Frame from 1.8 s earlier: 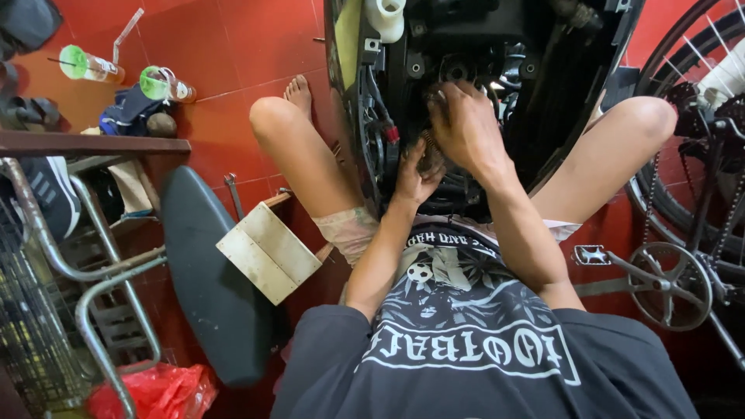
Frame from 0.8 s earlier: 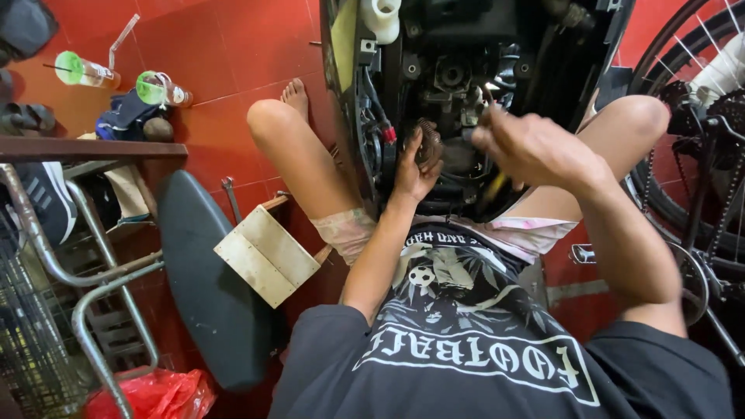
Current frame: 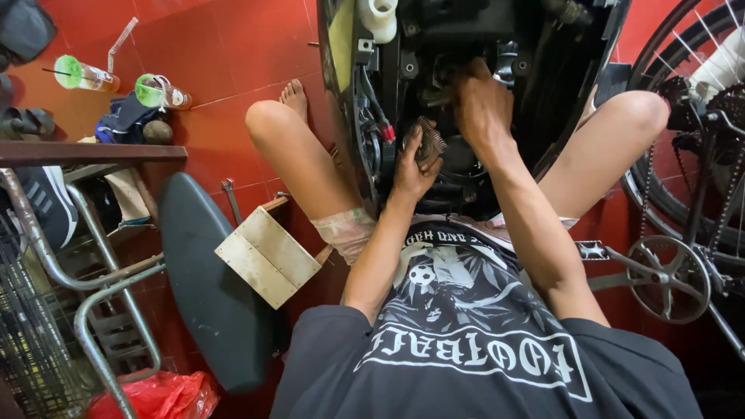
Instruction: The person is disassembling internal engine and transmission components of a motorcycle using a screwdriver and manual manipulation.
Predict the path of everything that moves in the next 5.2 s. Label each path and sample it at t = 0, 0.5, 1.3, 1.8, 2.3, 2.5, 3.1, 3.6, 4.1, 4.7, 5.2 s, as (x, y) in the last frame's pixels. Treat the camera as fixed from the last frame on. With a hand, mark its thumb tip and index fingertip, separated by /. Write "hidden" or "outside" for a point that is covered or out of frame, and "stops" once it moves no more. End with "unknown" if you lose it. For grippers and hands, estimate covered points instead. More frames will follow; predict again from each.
long metal coil spring: (432, 134) (433, 135) (435, 134) (435, 133) (436, 126) (437, 127) (436, 128) (440, 134) (443, 141) (447, 135) (453, 131)
carburetor slide with black rubber diaphragm: hidden hidden hidden hidden hidden (469, 69) (467, 71) (482, 109) (500, 111) (490, 138) (484, 124)
screwdriver with amber handle: hidden hidden hidden hidden hidden hidden hidden (533, 140) (555, 132) (542, 139) (518, 146)
lit cigarette: hidden hidden hidden hidden (453, 90) (468, 81) (464, 109) hidden hidden hidden hidden
left hand: (419, 130)/(433, 127) (419, 130)/(433, 127) (421, 129)/(435, 124) (421, 130)/(434, 125) (424, 123)/(433, 124) (424, 123)/(436, 119) (424, 123)/(436, 121) (423, 133)/(438, 126) (429, 135)/(446, 131) (429, 129)/(444, 123) (438, 126)/(452, 118)
right hand: (463, 89)/(465, 88) (457, 95)/(451, 81) (459, 89)/(458, 77) (460, 95)/(461, 69) (471, 91)/(463, 72) (474, 77)/(467, 66) (469, 83)/(471, 79) (506, 109)/(501, 112) (534, 106)/(510, 104) (524, 110)/(502, 120) (492, 124)/(485, 112)

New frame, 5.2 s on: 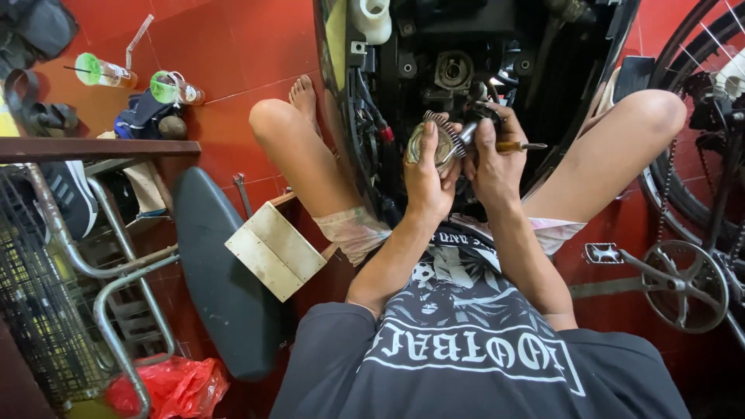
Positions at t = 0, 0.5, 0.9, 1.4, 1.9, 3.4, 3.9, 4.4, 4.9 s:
round metal carburetor cap: (426, 144) (422, 145) (428, 145) (426, 146) (435, 149) (453, 148) hidden hidden hidden
long metal coil spring: (446, 130) (445, 127) (446, 132) (451, 130) (456, 127) (476, 102) (488, 103) (483, 109) (474, 104)
carburetor slide with black rubber diaphragm: (478, 123) (507, 102) (494, 127) (490, 146) (485, 152) (510, 133) (534, 131) (528, 131) (517, 127)
screwdriver with amber handle: (513, 147) (545, 134) (530, 148) hidden hidden (542, 100) (546, 90) (538, 88) (531, 85)
lit cigarette: hidden hidden hidden (507, 160) (496, 164) (512, 158) (555, 155) (548, 154) (538, 150)
left hand: (430, 125)/(446, 117) (422, 125)/(437, 116) (430, 129)/(447, 122) (431, 130)/(446, 121) (420, 131)/(449, 135) (446, 140)/(449, 136) (473, 136)/(465, 138) (461, 146)/(460, 142) (461, 150)/(459, 152)
right hand: (486, 124)/(480, 111) (528, 97)/(522, 100) (474, 136)/(489, 113) (456, 142)/(463, 131) (458, 143)/(471, 130) (484, 122)/(498, 110) (494, 119)/(510, 104) (492, 122)/(505, 104) (484, 119)/(496, 102)

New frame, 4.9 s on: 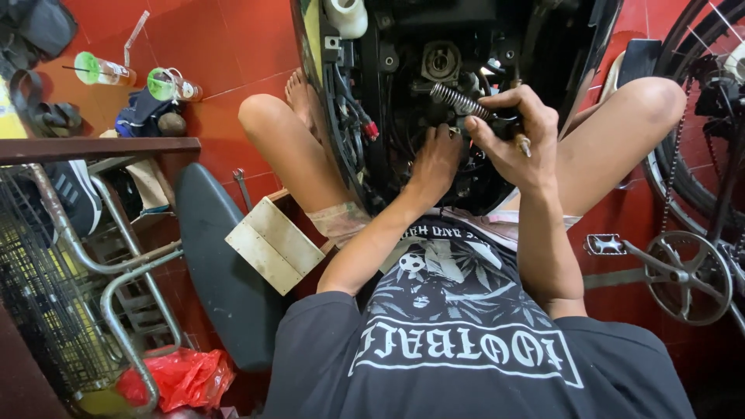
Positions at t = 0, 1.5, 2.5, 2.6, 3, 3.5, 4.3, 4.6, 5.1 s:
long metal coil spring: (460, 101) (417, 117) (407, 150) (400, 143) (420, 169) (441, 136) hidden hidden hidden
carburetor slide with black rubber diaphragm: (504, 125) (486, 123) (447, 128) (443, 116) (451, 158) hidden hidden hidden hidden
screwdriver with amber handle: (517, 81) (538, 119) (514, 91) (511, 88) (523, 116) (536, 145) hidden hidden (535, 134)
lit cigarette: (525, 148) hidden (526, 160) (508, 167) (454, 190) (494, 200) (498, 197) stops
left hand: (454, 146)/(452, 148) (424, 129)/(442, 118) (438, 146)/(432, 127) (442, 143)/(439, 133) (439, 171)/(428, 178) (438, 155)/(425, 146) (440, 125)/(438, 135) (432, 121)/(433, 136) (441, 118)/(438, 133)
right hand: (470, 117)/(482, 99) (522, 86)/(482, 109) (482, 123)/(470, 108) (463, 138)/(469, 106) (449, 165)/(451, 152) (488, 164)/(492, 139) (484, 160)/(487, 139) stops

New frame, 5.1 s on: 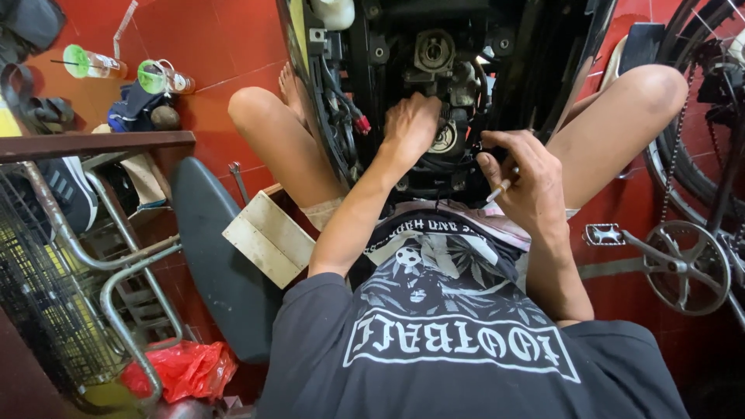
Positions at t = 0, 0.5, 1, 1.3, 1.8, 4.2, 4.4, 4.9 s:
lit cigarette: (497, 192) (508, 203) (439, 110) hidden hidden hidden hidden hidden
yellow-handled brush: hidden hidden hidden hidden hidden hidden outside (498, 93)
left hand: (436, 111)/(434, 126) (441, 116)/(441, 122) (426, 95)/(417, 67) (425, 98)/(416, 65) (426, 91)/(414, 59) (415, 75)/(428, 65) (415, 75)/(427, 66) (415, 82)/(416, 57)
right hand: (481, 151)/(481, 135) (485, 164)/(471, 143) (450, 93)/(446, 51) (439, 97)/(443, 58) (439, 81)/(451, 81) unknown

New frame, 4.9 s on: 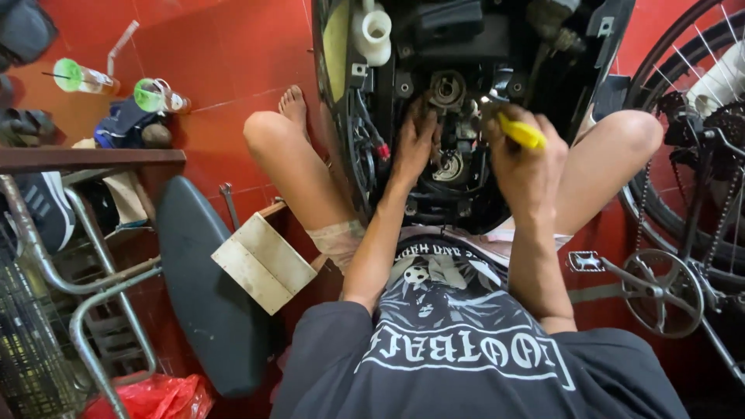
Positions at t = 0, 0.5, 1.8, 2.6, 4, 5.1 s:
yellow-handled brush: (518, 129) (473, 105) (435, 111) (471, 97) (444, 99) (466, 115)
right hand: (490, 125)/(501, 108) (460, 100)/(461, 76) (444, 130)/(457, 114) (443, 114)/(442, 109) (442, 121)/(446, 102) (460, 133)/(468, 103)

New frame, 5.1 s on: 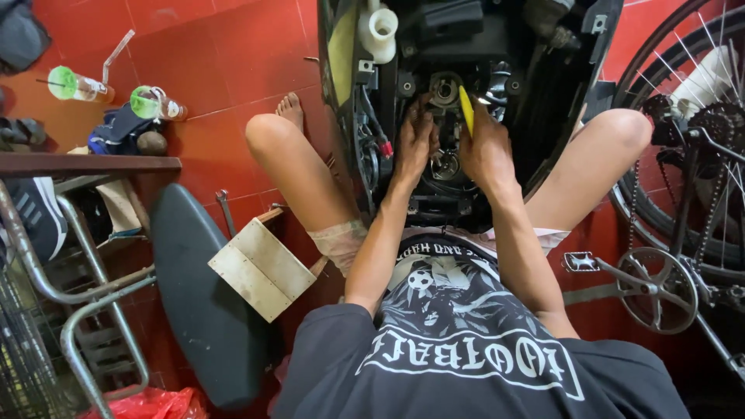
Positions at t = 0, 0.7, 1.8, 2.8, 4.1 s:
yellow-handled brush: (467, 111) (443, 106) (443, 103) (442, 100) (460, 103)
right hand: (461, 128)/(468, 99) (441, 126)/(445, 101) (454, 120)/(462, 109) (450, 122)/(454, 95) (454, 122)/(459, 104)

